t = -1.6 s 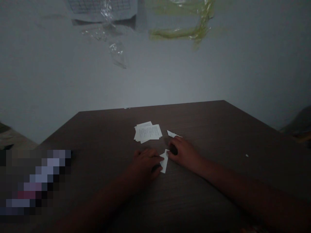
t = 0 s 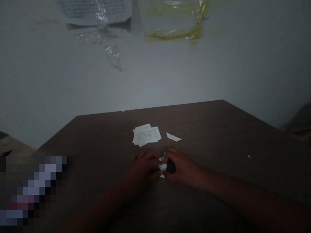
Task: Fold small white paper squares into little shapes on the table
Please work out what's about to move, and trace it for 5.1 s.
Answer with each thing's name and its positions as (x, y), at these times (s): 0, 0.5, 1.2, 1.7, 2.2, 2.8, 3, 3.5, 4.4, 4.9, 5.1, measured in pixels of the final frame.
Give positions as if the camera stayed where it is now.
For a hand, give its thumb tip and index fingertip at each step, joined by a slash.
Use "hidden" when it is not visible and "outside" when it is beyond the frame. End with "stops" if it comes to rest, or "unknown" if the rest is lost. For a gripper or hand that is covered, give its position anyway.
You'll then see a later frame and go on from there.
left hand: (156, 172)/(164, 166) (154, 171)/(161, 165) (154, 171)/(161, 165) (156, 172)/(163, 165) (155, 172)/(162, 164) (153, 170)/(163, 160) (155, 170)/(163, 160) (157, 172)/(163, 161) (156, 172)/(166, 162) (153, 168)/(162, 165) (151, 165)/(161, 164)
right hand: (163, 173)/(164, 166) (167, 156)/(168, 152) (167, 156)/(169, 150) (163, 177)/(165, 165) (168, 152)/(171, 147) (165, 167)/(163, 160) (165, 167)/(164, 161) (166, 169)/(165, 164) (166, 170)/(163, 162) (170, 164)/(164, 161) (170, 163)/(165, 163)

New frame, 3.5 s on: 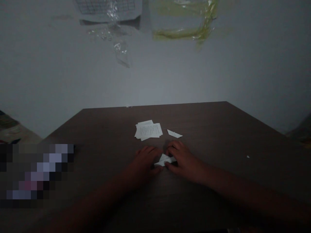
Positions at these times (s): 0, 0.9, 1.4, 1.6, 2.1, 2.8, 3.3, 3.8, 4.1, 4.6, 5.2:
left hand: (157, 167)/(163, 156) (155, 166)/(165, 158) (152, 162)/(162, 160) (151, 160)/(160, 159) (155, 158)/(160, 160) (156, 159)/(161, 160) (149, 160)/(154, 160) (154, 161)/(158, 161) (152, 160)/(158, 162) (151, 156)/(156, 158) (151, 156)/(152, 158)
right hand: (165, 165)/(164, 159) (165, 165)/(162, 157) (169, 160)/(163, 157) (169, 160)/(164, 158) (164, 156)/(164, 159) (165, 159)/(162, 160) (171, 157)/(169, 161) (165, 157)/(164, 160) (167, 159)/(165, 162) stops

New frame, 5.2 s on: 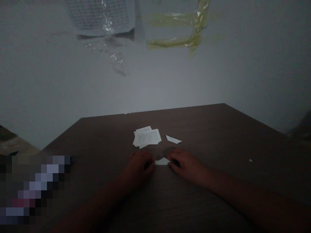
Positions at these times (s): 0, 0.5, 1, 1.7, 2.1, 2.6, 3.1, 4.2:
left hand: (151, 163)/(152, 166) (151, 164)/(155, 168) (148, 162)/(154, 167) (151, 163)/(157, 164) (150, 163)/(159, 163) (151, 162)/(157, 162) (152, 160)/(156, 163) (151, 167)/(166, 164)
right hand: (169, 164)/(167, 166) (169, 163)/(166, 165) (169, 161)/(168, 163) (171, 158)/(169, 161) (170, 159)/(169, 161) (171, 159)/(167, 161) (173, 160)/(169, 162) (168, 166)/(161, 170)

